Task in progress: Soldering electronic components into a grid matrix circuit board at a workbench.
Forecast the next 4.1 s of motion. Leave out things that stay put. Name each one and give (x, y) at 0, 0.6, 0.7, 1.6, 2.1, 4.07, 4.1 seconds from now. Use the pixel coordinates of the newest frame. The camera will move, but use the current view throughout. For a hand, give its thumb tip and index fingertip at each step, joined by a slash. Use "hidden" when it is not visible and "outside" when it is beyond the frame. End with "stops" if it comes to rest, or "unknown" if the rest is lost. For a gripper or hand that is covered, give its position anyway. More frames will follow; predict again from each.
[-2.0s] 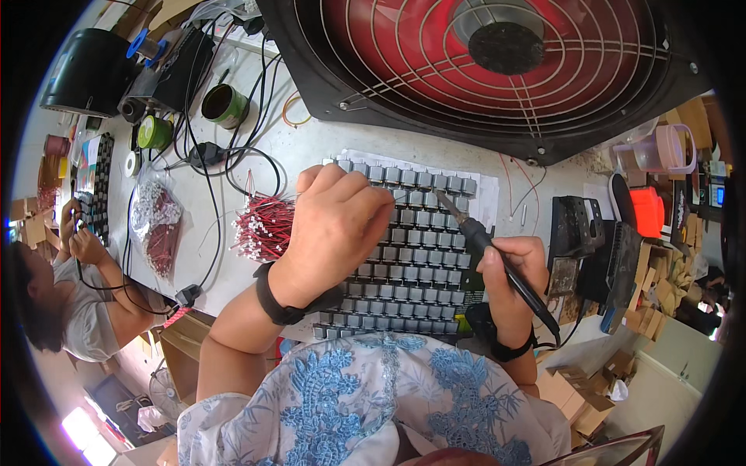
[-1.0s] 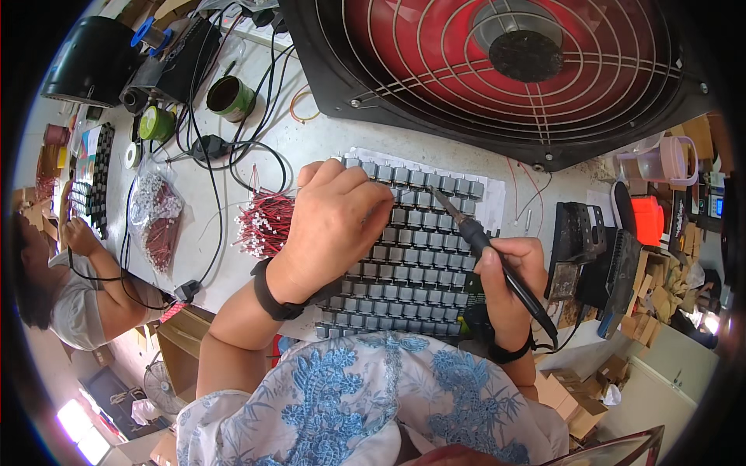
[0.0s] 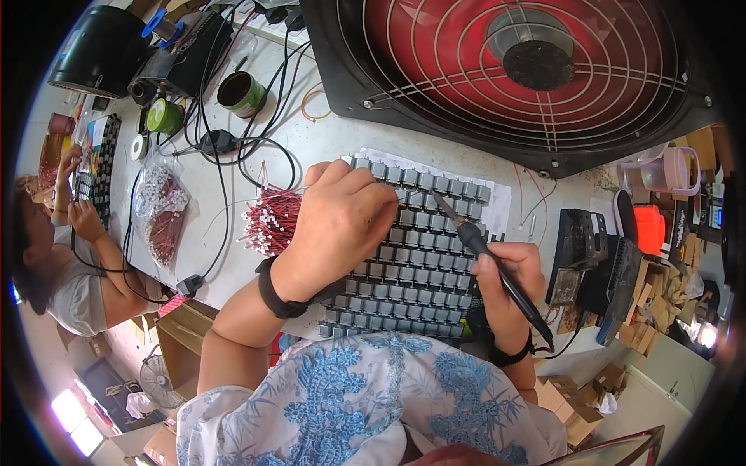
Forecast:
black soldering iron: (483, 250) (494, 254) (495, 254) (501, 270) (500, 268) (486, 268) (486, 267)
thin silver solder wire: (399, 197) (395, 196) (395, 197) (428, 215) (420, 212) stops
left hand: (386, 206)/(389, 201) (380, 203)/(385, 197) (382, 203)/(386, 197) (410, 224)/(418, 220) (402, 222)/(410, 218) stops
right hand: (478, 258)/(492, 248) (490, 259)/(503, 250) (494, 263)/(508, 253) (501, 280)/(512, 272) (500, 280)/(514, 272) (485, 280)/(499, 270) (485, 280)/(499, 270)

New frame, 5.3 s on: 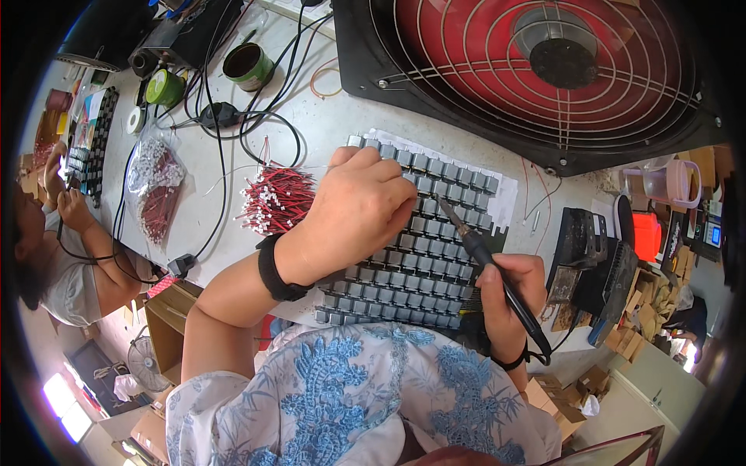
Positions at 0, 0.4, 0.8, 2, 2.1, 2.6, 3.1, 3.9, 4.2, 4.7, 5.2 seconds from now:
black soldering iron: (484, 256) (483, 255) (477, 255) (490, 233) (489, 231) (490, 230) (477, 230) (478, 230) (489, 227) (473, 225) (467, 225)
thin silver solder wire: (420, 193) (416, 192) (414, 192) (323, 138) (327, 139) (322, 136) (323, 137) (324, 136) (317, 134) stops
left hand: (401, 204)/(408, 200) (397, 203)/(403, 198) (396, 202)/(402, 197) (403, 177)/(407, 171) (405, 179)/(408, 173) (402, 172)/(405, 166) (399, 175)/(404, 170) (403, 176)/(404, 170) (394, 167)/(398, 161) (391, 174)/(394, 167) (390, 175)/(393, 167)
right hand: (481, 268)/(497, 260) (482, 269)/(498, 258) (476, 266)/(492, 256) (491, 245)/(506, 236) (490, 244)/(504, 235) (486, 240)/(502, 230) (475, 242)/(490, 229) (475, 242)/(490, 229) (484, 239)/(500, 228) (472, 236)/(486, 224) (466, 236)/(481, 224)

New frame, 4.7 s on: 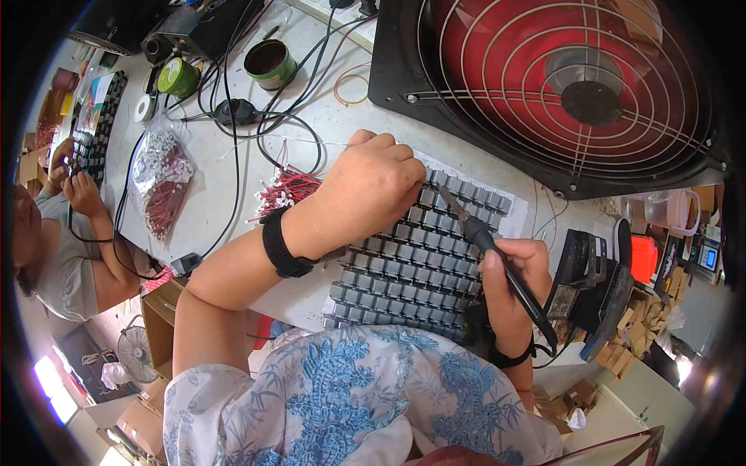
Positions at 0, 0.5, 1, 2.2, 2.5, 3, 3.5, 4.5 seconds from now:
black soldering iron: (487, 245) (481, 244) (480, 244) (477, 236) (468, 236) (480, 231) (468, 235) (463, 232)
thin silver solder wire: (339, 144) (338, 144) (337, 146) (317, 141) (322, 143) (313, 134) stops
left hand: (410, 188)/(414, 181) (409, 188)/(413, 181) (408, 188)/(410, 181) (394, 176)/(397, 168) (395, 181)/(397, 173) (379, 167)/(384, 158) (380, 176)/(384, 168) (386, 179)/(387, 171)
right hand: (485, 255)/(500, 244) (480, 254)/(494, 244) (475, 257)/(491, 243) (473, 249)/(489, 236) (466, 252)/(481, 237) (477, 243)/(492, 231) (468, 247)/(483, 234) (462, 241)/(478, 228)

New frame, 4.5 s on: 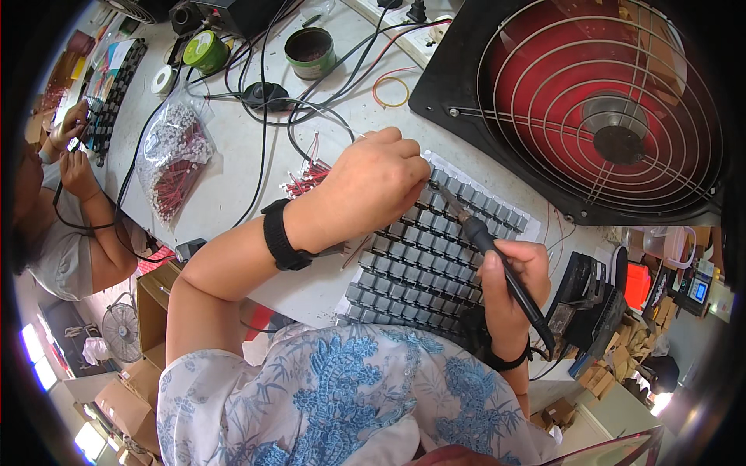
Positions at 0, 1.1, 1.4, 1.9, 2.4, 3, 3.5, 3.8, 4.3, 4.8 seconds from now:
black soldering iron: (486, 246) (486, 237) (479, 235) (471, 234) (467, 232) (472, 232) (460, 224) (460, 225) (468, 236) (455, 226)
thin silver solder wire: (353, 134) (349, 133) (342, 124) (346, 127) (341, 125) (401, 165) (402, 163) (397, 160) (381, 163) (382, 158)
left hand: (415, 186)/(419, 178) (408, 176)/(411, 168) (397, 175)/(401, 168) (400, 177)/(404, 170) (396, 173)/(396, 167) (386, 167)/(387, 159) (388, 169)/(388, 162) (382, 165)/(384, 158) (359, 172)/(372, 160) (354, 167)/(367, 155)
right hand: (485, 255)/(500, 244) (483, 250)/(499, 238) (480, 250)/(494, 234) (471, 247)/(485, 232) (466, 248)/(479, 232) (471, 245)/(484, 229) (462, 238)/(474, 223) (461, 243)/(474, 226) (466, 256)/(480, 236) (452, 241)/(467, 222)

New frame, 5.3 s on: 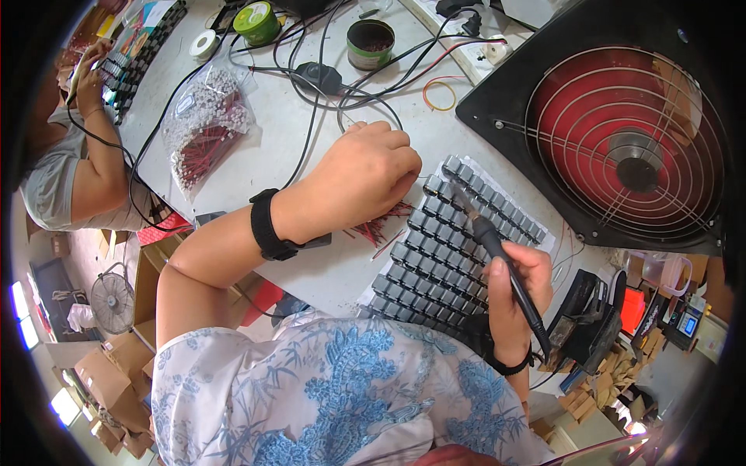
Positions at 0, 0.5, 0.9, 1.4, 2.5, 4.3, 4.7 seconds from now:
black soldering iron: (492, 245) (490, 230) (486, 229) (477, 252) (478, 257) (488, 265) (485, 265)
thin silver solder wire: (421, 174) (440, 165) (439, 165) (423, 186) (432, 190) (449, 200) (448, 199)
left hand: (407, 178)/(408, 172) (426, 167)/(427, 161) (425, 167)/(426, 161) (410, 187)/(410, 179) (416, 192)/(418, 185) (431, 200)/(432, 194) (431, 201)/(433, 195)
right hand: (489, 262)/(503, 248) (489, 245)/(502, 232) (486, 244)/(498, 231) (476, 272)/(492, 254) (474, 277)/(489, 258) (484, 284)/(499, 268) (482, 283)/(498, 268)

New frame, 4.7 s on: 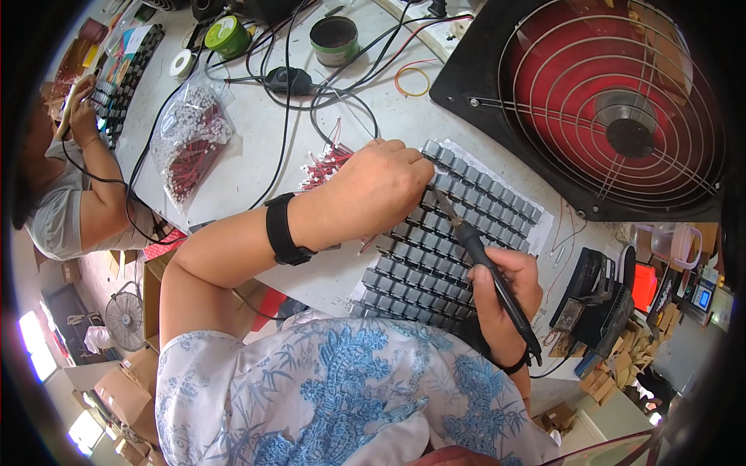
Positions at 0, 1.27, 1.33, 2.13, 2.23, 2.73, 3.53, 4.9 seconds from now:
black soldering iron: (477, 250) (483, 252) (482, 252) (484, 256) (484, 258) (496, 259) (487, 250) (491, 255)
thin silver solder wire: (432, 185) (438, 184) (438, 184) (465, 275) (464, 276) (471, 288) (395, 195) hidden
left hand: (415, 189)/(415, 183) (419, 191)/(422, 184) (420, 191)/(422, 184) (433, 299)/(459, 280) (433, 297)/(458, 287) (432, 297)/(455, 288) (374, 207)/(382, 197) unknown
right hand: (474, 270)/(490, 252) (479, 272)/(496, 254) (478, 271)/(494, 254) (455, 293)/(474, 273) (455, 294)/(474, 276) (470, 293)/(486, 278) (485, 266)/(486, 245) (487, 272)/(495, 253)

